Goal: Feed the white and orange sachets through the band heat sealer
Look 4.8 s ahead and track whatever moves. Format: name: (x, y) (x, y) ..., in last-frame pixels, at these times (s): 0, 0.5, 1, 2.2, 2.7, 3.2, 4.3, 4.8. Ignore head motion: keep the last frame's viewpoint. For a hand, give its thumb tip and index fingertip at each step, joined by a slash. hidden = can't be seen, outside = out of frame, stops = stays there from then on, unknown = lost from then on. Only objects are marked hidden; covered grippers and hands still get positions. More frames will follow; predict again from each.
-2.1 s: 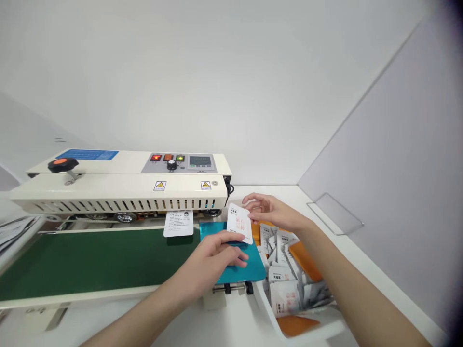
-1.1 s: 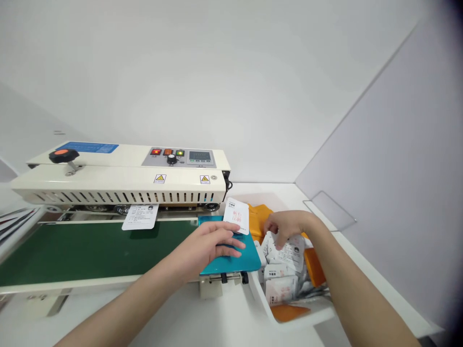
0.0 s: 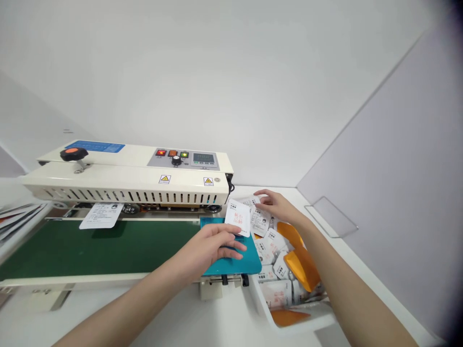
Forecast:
white sachet with red print: (238, 218) (238, 219) (238, 218) (204, 216) stops
white sachet with black text: (256, 211) (254, 195) (256, 218) (255, 208) (243, 217) (240, 218) stops
left hand: (235, 234)/(242, 232) (234, 234)/(241, 232) (234, 232)/(241, 231) (226, 236)/(232, 228) (240, 235)/(245, 232) (238, 235)/(245, 234) (238, 233)/(243, 230) (238, 232)/(243, 230)
right hand: (256, 206)/(254, 198) (265, 193)/(265, 192) (257, 211)/(252, 211) (263, 201)/(257, 195) (257, 212)/(244, 204) (253, 210)/(242, 205) (260, 227)/(254, 221) (257, 203)/(256, 206)

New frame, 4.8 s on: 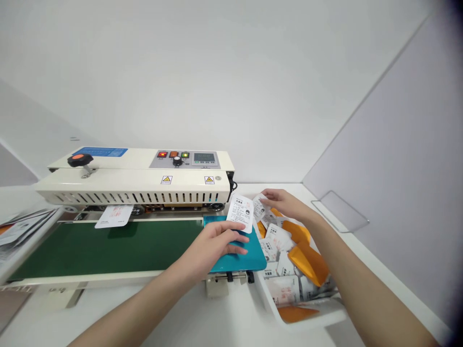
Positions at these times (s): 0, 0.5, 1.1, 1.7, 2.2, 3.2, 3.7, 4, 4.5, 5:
white sachet with black text: (241, 213) (241, 214) (233, 217) (216, 214) (36, 216) stops
white sachet with black text: (260, 206) (265, 216) (264, 220) (272, 208) (253, 219) (244, 217) (241, 217) (244, 220) (242, 218) (237, 215)
left hand: (240, 229)/(246, 227) (240, 230)/(245, 227) (236, 232)/(239, 225) (221, 233)/(222, 220) (241, 233)/(243, 226) (243, 237)/(252, 234) (243, 234)/(252, 235) (243, 235)/(253, 239) (242, 233)/(253, 236) (241, 232)/(248, 229)
right hand: (260, 200)/(259, 203) (260, 204)/(260, 206) (260, 209)/(260, 210) (267, 196)/(265, 200) (263, 210)/(252, 205) (259, 211)/(247, 205) (252, 212)/(247, 208) (261, 231)/(247, 212) (259, 211)/(249, 196) (258, 203)/(253, 200)

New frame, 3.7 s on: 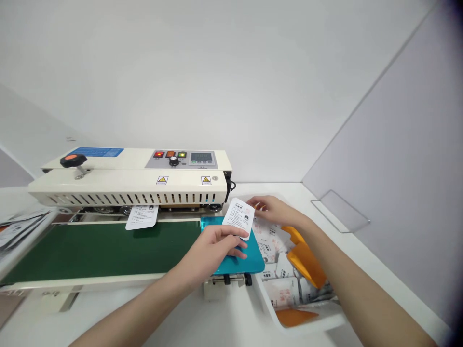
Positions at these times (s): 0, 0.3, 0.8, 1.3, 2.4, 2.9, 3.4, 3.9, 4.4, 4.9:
white sachet with black text: (239, 218) (241, 222) (239, 219) (234, 216) (218, 211) (201, 215) stops
white sachet with red print: hidden hidden (257, 206) (253, 208) (252, 209) (257, 197) (246, 211) (243, 217) (237, 215) (237, 215)
left hand: (240, 236)/(250, 237) (240, 237)/(251, 241) (240, 235)/(250, 238) (238, 234)/(246, 231) (230, 230)/(231, 219) (232, 232)/(231, 217) (237, 236)/(243, 224) (242, 235)/(249, 230) (237, 232)/(241, 225) (238, 233)/(242, 225)
right hand: (251, 213)/(245, 209) (259, 232)/(245, 212) (257, 211)/(247, 196) (257, 203)/(251, 200) (258, 204)/(250, 200) (261, 193)/(256, 185) (255, 203)/(248, 197) (256, 209)/(246, 201) (250, 221)/(244, 217) (260, 246)/(253, 242)

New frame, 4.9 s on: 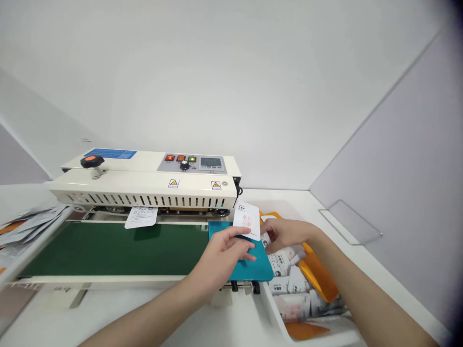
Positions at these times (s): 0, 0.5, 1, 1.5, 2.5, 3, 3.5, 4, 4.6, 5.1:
white sachet with red print: (247, 221) (247, 221) (246, 221) (246, 222) (240, 223) (220, 221) (45, 227) stops
white sachet with black text: hidden (263, 213) (263, 214) (262, 213) (268, 222) (267, 215) (267, 226) (259, 233) (252, 233) (252, 235)
white sachet with black text: hidden hidden hidden hidden hidden hidden hidden hidden (272, 220) (265, 213)
left hand: (248, 240)/(251, 232) (248, 238)/(250, 231) (248, 238)/(250, 231) (248, 238)/(250, 231) (242, 239)/(241, 228) (222, 241)/(221, 225) (254, 248)/(262, 245) (255, 250)/(264, 249) (250, 245)/(260, 248) (250, 244)/(262, 250)
right hand: (268, 254)/(261, 250) (264, 219)/(253, 199) (263, 216)/(252, 200) (261, 215)/(252, 202) (262, 209)/(259, 211) (266, 201)/(264, 205) (267, 209)/(264, 209) (261, 217)/(255, 216) (267, 225)/(265, 212) (266, 213)/(261, 207)

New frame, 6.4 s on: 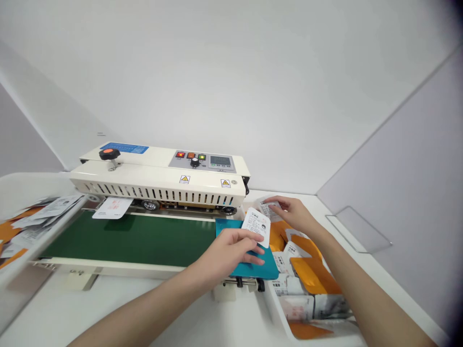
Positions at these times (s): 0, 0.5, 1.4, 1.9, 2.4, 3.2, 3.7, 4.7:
white sachet with black text: (256, 227) (247, 222) (66, 209) stops
white sachet with black text: (269, 211) (273, 217) (271, 211) (260, 217) (259, 227) stops
left hand: (257, 241)/(265, 241) (252, 239)/(257, 232) (257, 249)/(259, 238) stops
right hand: (270, 205)/(265, 203) (270, 207)/(265, 208) (274, 205)/(271, 201) (271, 211)/(265, 207) (274, 216)/(264, 215) (289, 295)/(280, 277) unknown

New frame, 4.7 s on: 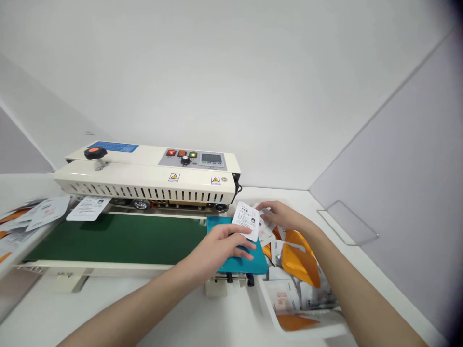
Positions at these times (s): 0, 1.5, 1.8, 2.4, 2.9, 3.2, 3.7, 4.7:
white sachet with black text: (246, 221) (201, 217) stops
white sachet with red print: (265, 228) (255, 209) (253, 223) (252, 225) (250, 229) (246, 224) stops
white printed sachet: hidden hidden hidden hidden hidden hidden (258, 208) (265, 217)
left hand: (249, 237)/(251, 232) (240, 239)/(242, 229) (250, 239)/(255, 236) (252, 242)/(261, 246) (256, 242)/(263, 255) (252, 240)/(259, 245) stops
right hand: (262, 216)/(256, 214) (266, 199)/(259, 200) (260, 211)/(248, 209) (258, 209)/(255, 206) (254, 212)/(248, 211) (258, 201)/(251, 201) (258, 212)/(255, 210) (260, 205)/(260, 206)

